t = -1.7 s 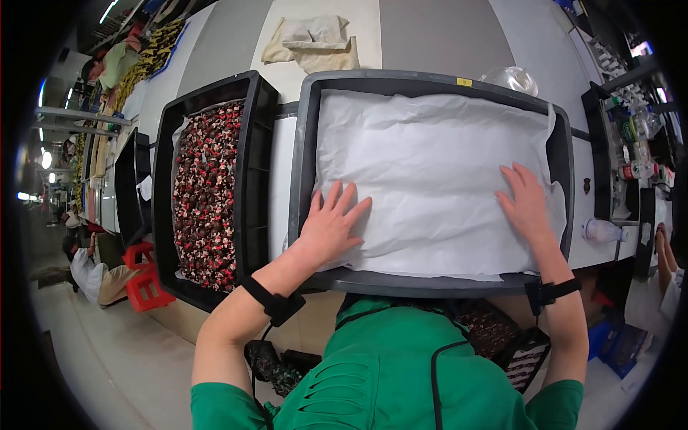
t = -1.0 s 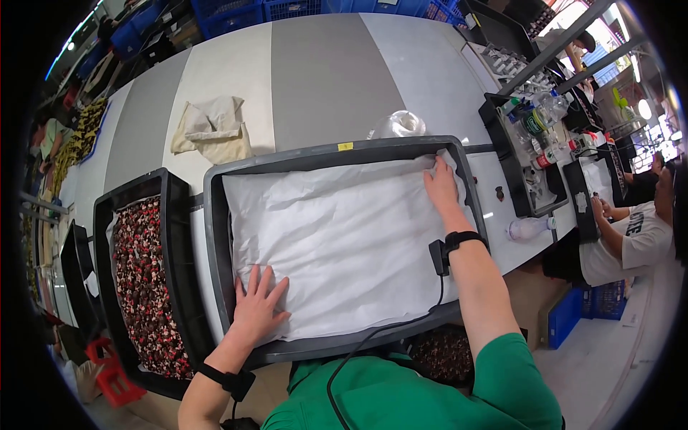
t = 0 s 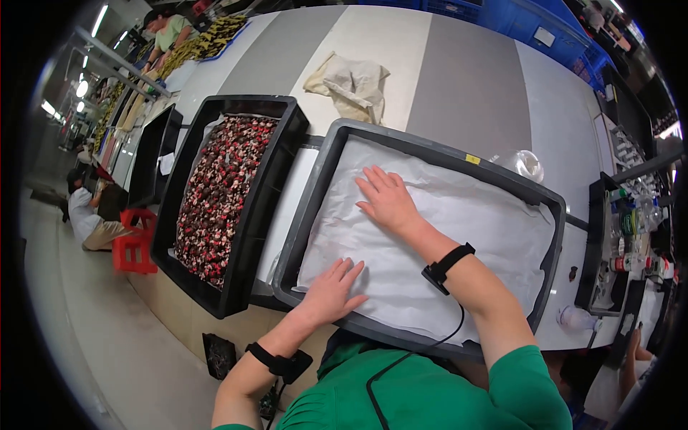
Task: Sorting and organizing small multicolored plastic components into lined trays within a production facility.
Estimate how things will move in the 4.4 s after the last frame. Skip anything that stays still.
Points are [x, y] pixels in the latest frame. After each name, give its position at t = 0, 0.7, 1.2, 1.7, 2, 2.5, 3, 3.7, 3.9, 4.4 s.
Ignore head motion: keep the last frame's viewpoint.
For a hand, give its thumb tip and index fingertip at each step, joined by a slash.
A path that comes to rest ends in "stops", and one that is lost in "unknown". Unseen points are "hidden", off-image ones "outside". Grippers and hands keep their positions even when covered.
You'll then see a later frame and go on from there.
white liner sheet: [428, 243] [421, 241] [419, 245] [419, 245] [416, 246] [410, 257] [410, 257] [410, 257] [410, 257] [434, 254]
left hand: [362, 298]/[360, 263] [361, 298]/[347, 281] [358, 301]/[339, 298] [358, 306]/[338, 308] [361, 304]/[340, 303] [429, 409]/[446, 382] unknown
right hand: [363, 205]/[360, 181] [366, 196]/[369, 177] [369, 187]/[373, 166] [368, 187]/[372, 165] [366, 185]/[371, 162] [398, 188]/[401, 166] [450, 248]/[455, 231] [426, 309]/[430, 296] [484, 324]/[491, 314] [500, 263]/[511, 248]

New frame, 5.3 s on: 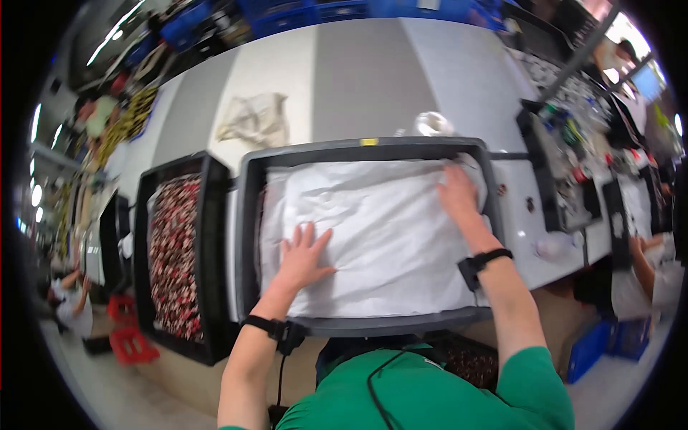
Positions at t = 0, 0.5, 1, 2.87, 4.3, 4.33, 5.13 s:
white liner sheet: [374, 236] [366, 238] [354, 243] [320, 254] [295, 238] stops
small brown plastic figurine: hidden hidden hidden hidden [182, 274] [181, 276] [305, 176]
left hand: [329, 271]/[326, 231] [320, 213]/[302, 188] [306, 309]/[292, 293] [278, 307]/[271, 294] [179, 305]/[180, 296] [175, 305]/[177, 299] [181, 290]/[193, 279]
right hand: [436, 186]/[443, 169] [420, 191]/[426, 172] [425, 186]/[430, 167] [290, 221]/[280, 195] [181, 285]/[180, 279] [178, 284]/[179, 278] [298, 182]/[296, 169]

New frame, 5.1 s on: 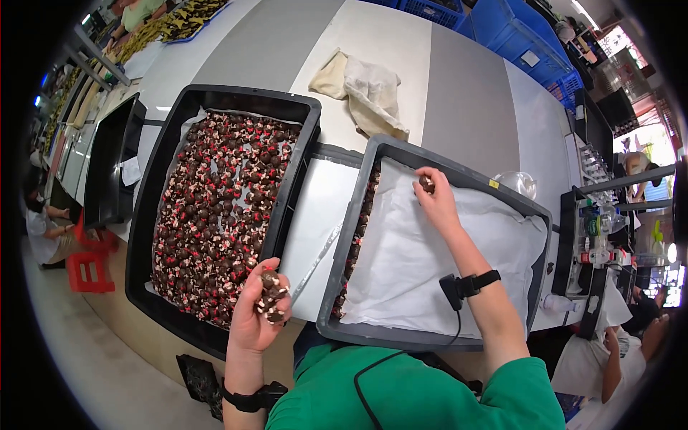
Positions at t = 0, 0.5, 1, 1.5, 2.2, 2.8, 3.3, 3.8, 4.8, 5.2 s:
handful of brown and red figurines: [272, 298] [312, 283] [356, 275] [356, 276] [357, 275] [356, 276] [355, 276] [362, 272] [386, 173] [367, 207]
small brown plastic figurine: [427, 184] [425, 183] [404, 184] [406, 181] [404, 180] [406, 176] [406, 183] [402, 182] [398, 173] [398, 173]
small brown plastic figurine: hidden [423, 215] [417, 229] [417, 229] [417, 229] [417, 229] [417, 229] [417, 229] [389, 195] [385, 201]
left hand: [252, 278]/[272, 264] [322, 281]/[322, 263] [363, 277]/[363, 257] [364, 276]/[363, 257] [361, 277]/[364, 256] [364, 277]/[364, 257] [362, 276]/[362, 257] [366, 278]/[367, 255] [407, 164]/[395, 167] [377, 191]/[376, 186]
right hand: [416, 185]/[420, 172] [411, 186]/[417, 175] [403, 191]/[404, 173] [402, 189]/[408, 177] [407, 183]/[409, 173] [405, 183]/[412, 171] [403, 193]/[410, 182] [400, 192]/[407, 178] [393, 206]/[395, 195] [388, 208]/[393, 200]

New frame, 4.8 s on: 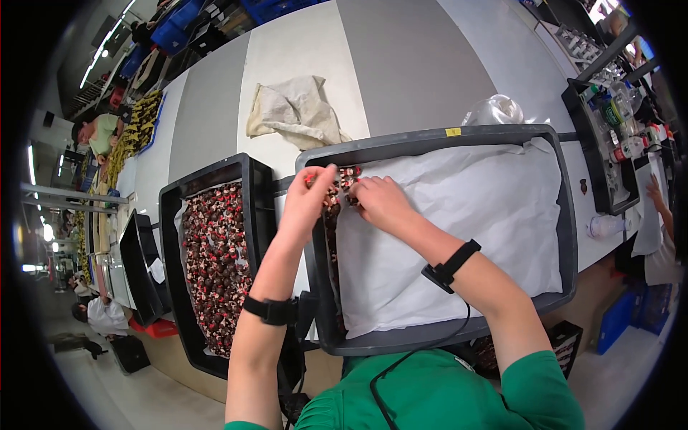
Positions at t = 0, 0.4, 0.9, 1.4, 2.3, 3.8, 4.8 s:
handful of brown and red figurines: [320, 187] [309, 232] [353, 266] [340, 296] hidden hidden hidden
left hand: [333, 168]/[330, 174] [307, 215]/[312, 207] [363, 267]/[363, 257] [355, 293]/[357, 291] [355, 317]/[351, 314] [346, 324]/[345, 321] [358, 292]/[355, 274]
right hand: [363, 205]/[359, 194] [359, 209]/[360, 199] [363, 213]/[360, 197] [361, 183]/[362, 176] [352, 190]/[348, 189] [336, 191]/[335, 188] [351, 182]/[351, 172]

